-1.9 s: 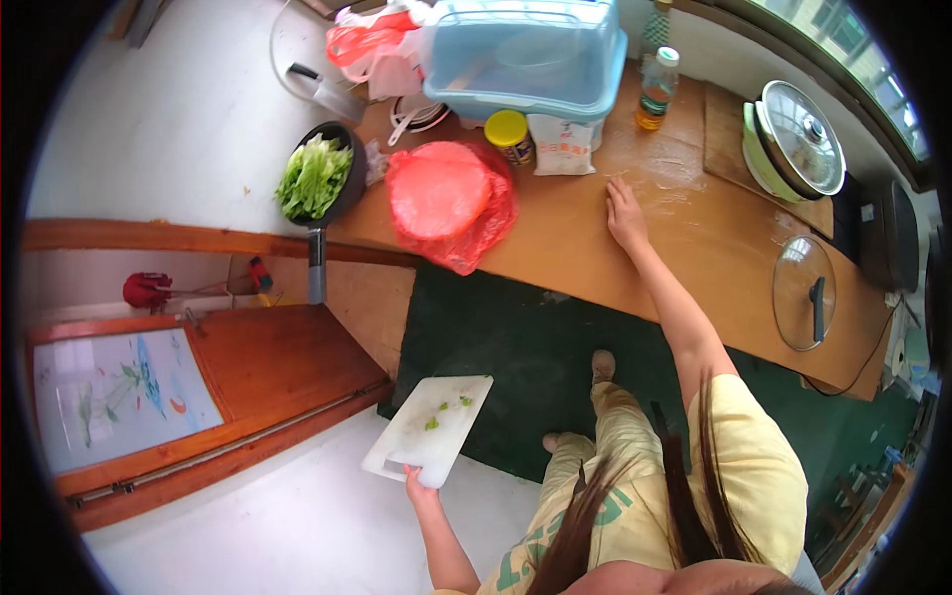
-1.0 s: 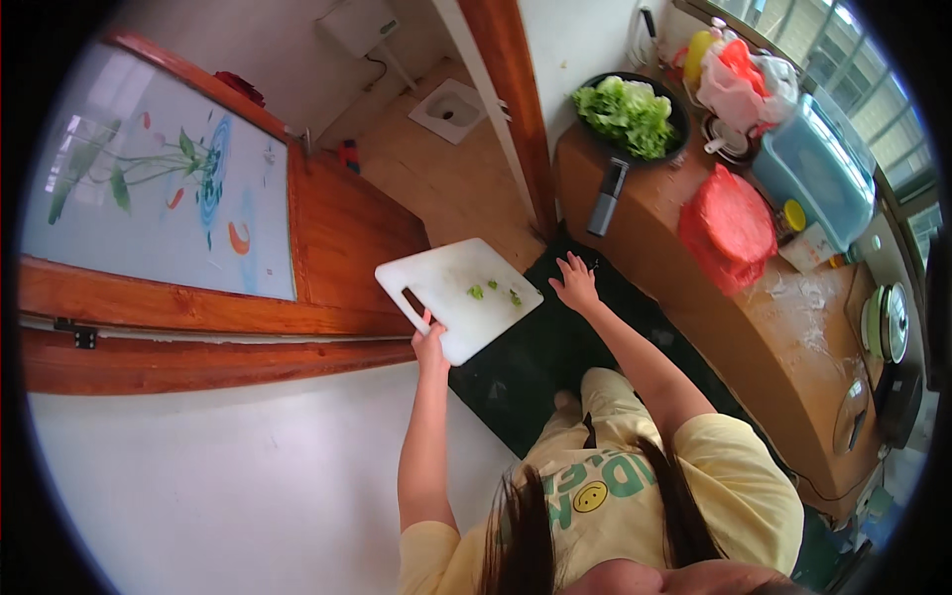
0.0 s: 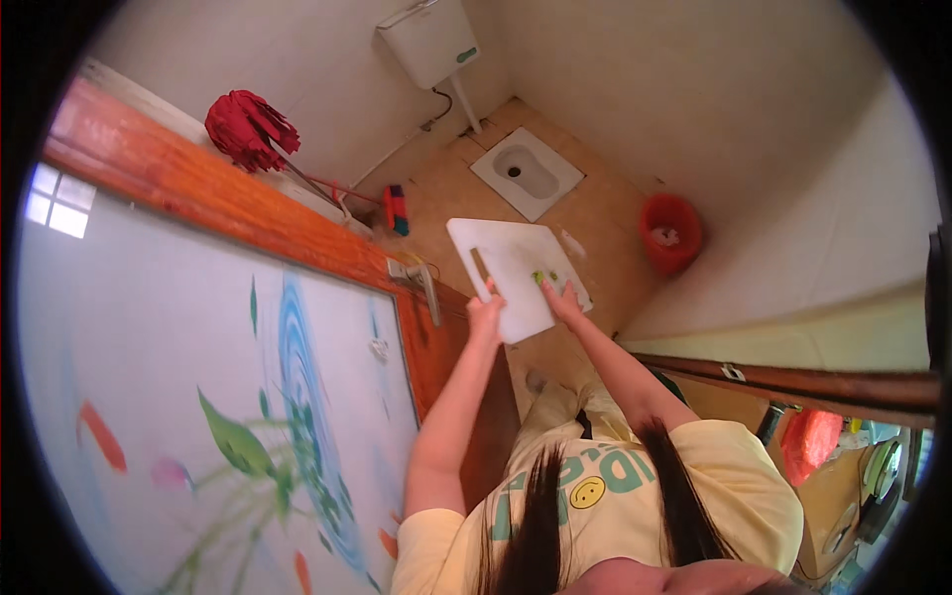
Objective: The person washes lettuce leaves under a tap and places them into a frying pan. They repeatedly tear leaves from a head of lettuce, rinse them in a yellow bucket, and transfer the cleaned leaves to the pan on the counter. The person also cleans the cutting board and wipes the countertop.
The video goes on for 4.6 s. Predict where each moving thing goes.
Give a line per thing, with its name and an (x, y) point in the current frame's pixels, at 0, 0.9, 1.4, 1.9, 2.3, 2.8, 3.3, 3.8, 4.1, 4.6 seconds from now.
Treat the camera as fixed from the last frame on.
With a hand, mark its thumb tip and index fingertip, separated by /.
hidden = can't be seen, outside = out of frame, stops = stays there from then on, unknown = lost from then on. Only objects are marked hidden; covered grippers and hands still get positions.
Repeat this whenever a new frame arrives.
white plastic cutting board: (518, 274) (398, 266) (355, 271) (352, 257) (345, 259) (361, 270) (354, 254) (412, 209) (492, 196) (578, 239)
left hand: (504, 300)/(494, 281) (409, 281)/(401, 287) (364, 284)/(360, 295) (351, 270)/(347, 275) (346, 268)/(338, 267) (361, 289)/(355, 296) (345, 267)/(346, 265) (340, 261)/(343, 260) (337, 237)/(336, 238) (288, 252)/(280, 258)
right hand: (542, 284)/(570, 280) (415, 246)/(415, 246) (355, 284)/(353, 283) (354, 261)/(353, 259) (359, 246)/(360, 246) (363, 249)/(358, 241) (337, 273)/(342, 268) (417, 201)/(423, 207) (507, 206)/(518, 214) (588, 232)/(596, 241)

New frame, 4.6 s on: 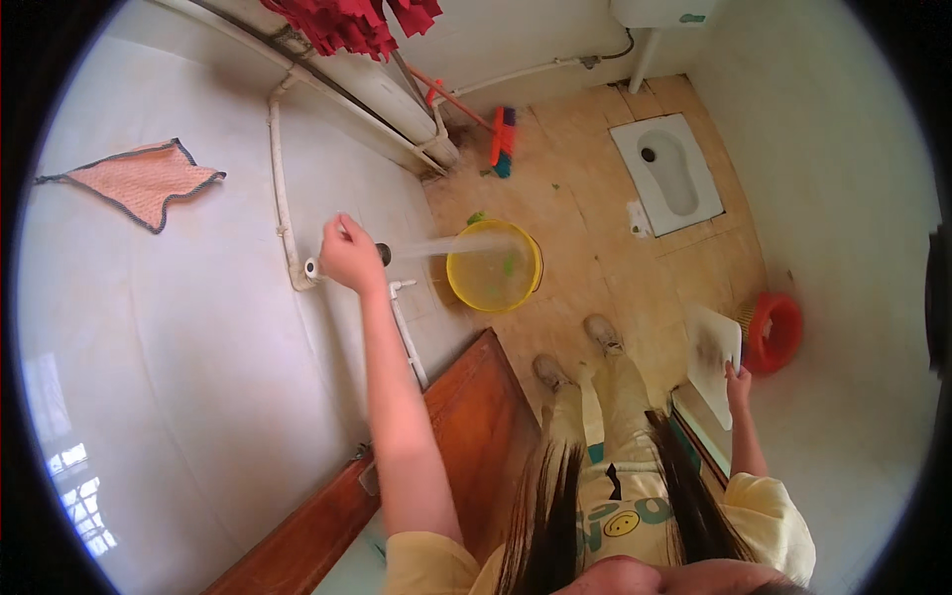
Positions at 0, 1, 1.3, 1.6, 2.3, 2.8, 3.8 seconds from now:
white plastic cutting board: (712, 360) (681, 445) (666, 448) (659, 465) (630, 575) outside outside
black frying pan with lettuce: hidden hidden hidden hidden (733, 594) (733, 594) (786, 571)
yellow bucket: (492, 266) (491, 265) (492, 269) (500, 273) (507, 250) stops
left hand: (350, 221)/(328, 220) (472, 305)/(471, 305) (479, 312)/(476, 311) (496, 316)/(497, 317) (542, 321)/(539, 323) (611, 386)/(605, 383) (746, 564)/(745, 560)
right hand: (728, 363)/(728, 375) (680, 469)/(682, 476) (669, 478)/(669, 485) (663, 487)/(661, 497) (651, 577)/(645, 575) outside outside

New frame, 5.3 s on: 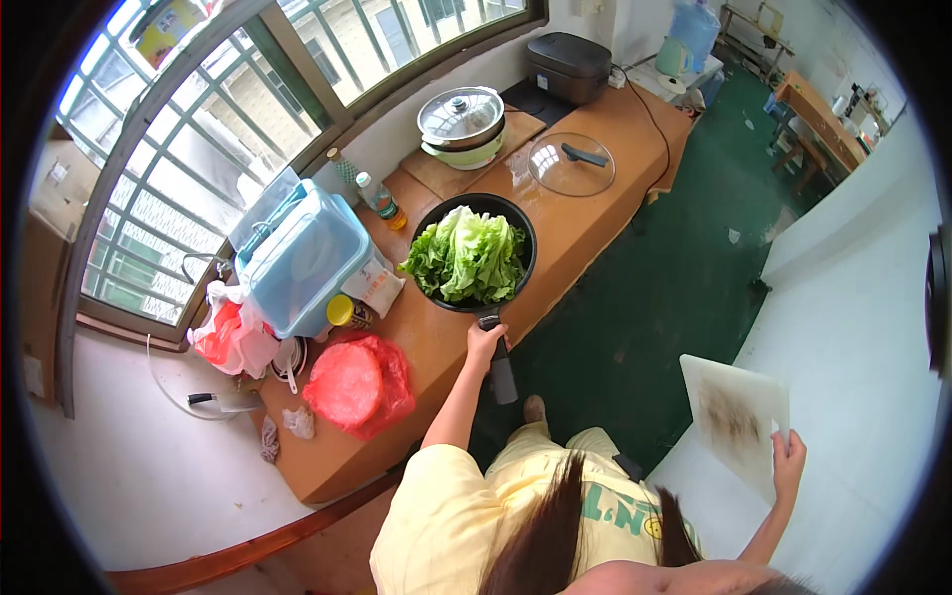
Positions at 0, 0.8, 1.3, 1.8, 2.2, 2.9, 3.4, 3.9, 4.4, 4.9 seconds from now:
white plastic cutting board: (735, 421) (545, 267) (242, 471) (247, 442) (247, 455) hidden hidden (235, 459) stops
black frying pan with lettuce: (470, 254) (457, 240) stops
left hand: (505, 326)/(499, 326) (462, 410)/(469, 411) (484, 539)/(489, 540) (486, 564)/(492, 563) (487, 558)/(493, 556) outside outside outside (377, 565)/(377, 562) (325, 428)/(343, 423)
right hand: (779, 433)/(776, 443) (746, 158)/(711, 155) (195, 446)/(205, 457) (201, 422)/(201, 423) (195, 449)/(198, 446) (223, 474)/(218, 462) (236, 465)/(235, 456) (305, 451)/(310, 448) (384, 399)/(385, 403) (391, 409)/(391, 410)

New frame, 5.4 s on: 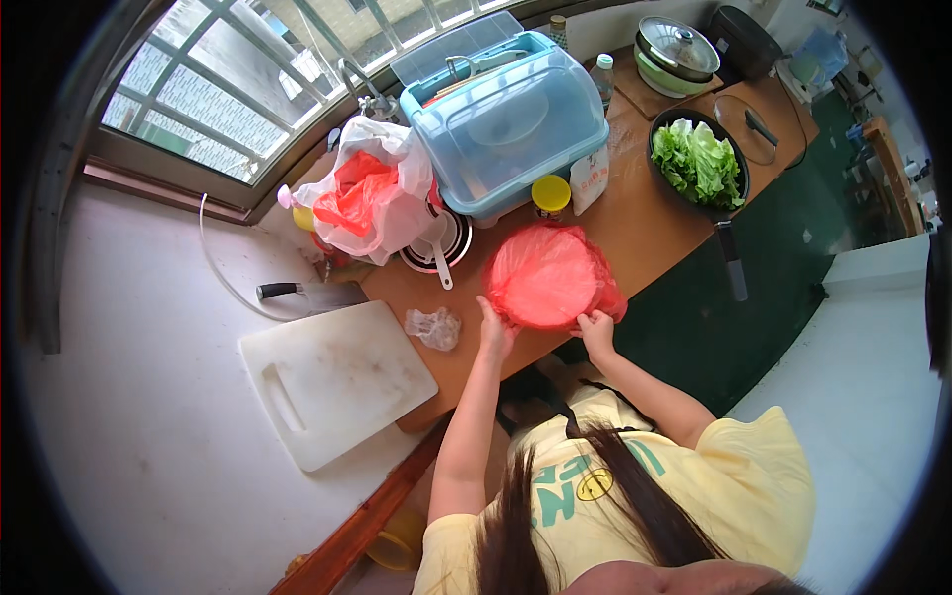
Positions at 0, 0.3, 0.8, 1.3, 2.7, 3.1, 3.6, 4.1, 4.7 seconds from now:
small clear plastic bag: (433, 327) (433, 327) (433, 327) (436, 324) (480, 330) (487, 331) (474, 330) (477, 332) (486, 324)
left hand: (479, 295)/(508, 289) (496, 299)/(514, 296) (502, 308)/(519, 306) (447, 331)/(437, 324) (477, 343)/(466, 335) (487, 342)/(478, 333) (453, 342)/(454, 332) (444, 349)/(448, 347) (477, 328)/(479, 314)
right hand: (579, 313)/(575, 314) (584, 304)/(583, 303) (600, 292)/(601, 296) (489, 340)/(491, 338) (514, 337)/(508, 326) (510, 339)/(513, 330) (494, 340)/(494, 327) (495, 345)/(490, 325) (509, 345)/(501, 333)

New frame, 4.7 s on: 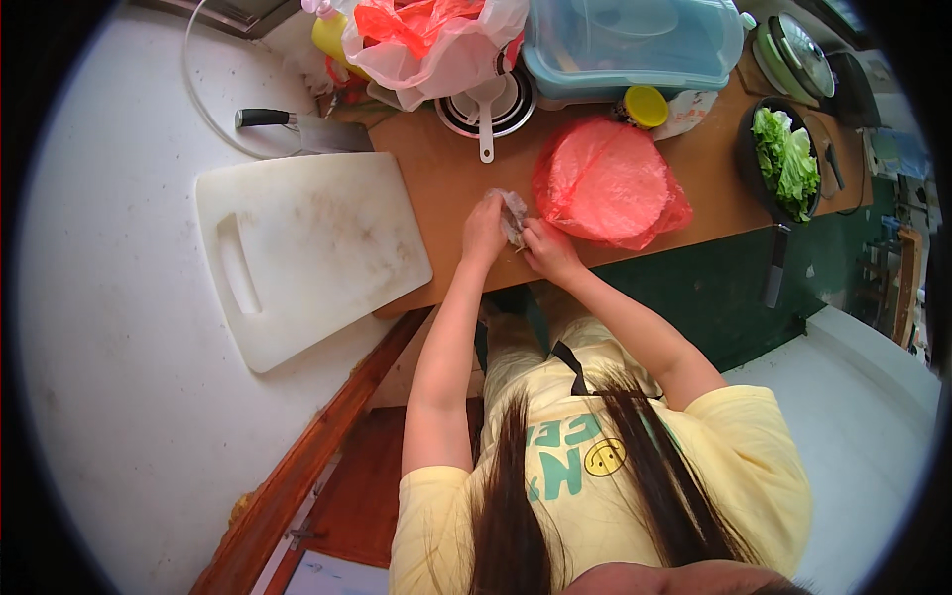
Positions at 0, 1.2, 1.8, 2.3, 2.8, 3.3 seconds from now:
small clear plastic bag: (512, 217) (425, 145) (427, 176) (425, 158) (415, 135) (415, 135)
small garlic bulb: hidden (538, 259) (525, 233) (533, 242) (525, 240) (504, 264)
left hand: (498, 219)/(506, 203) (404, 145)/(403, 138) (447, 188)/(438, 166) (414, 150)/(410, 154) (499, 220)/(503, 206) (486, 253)/(503, 235)
right hand: (528, 250)/(525, 234) (534, 269)/(543, 255) (524, 241)/(525, 228) (535, 249)/(534, 235) (522, 250)/(529, 236) (503, 270)/(505, 262)

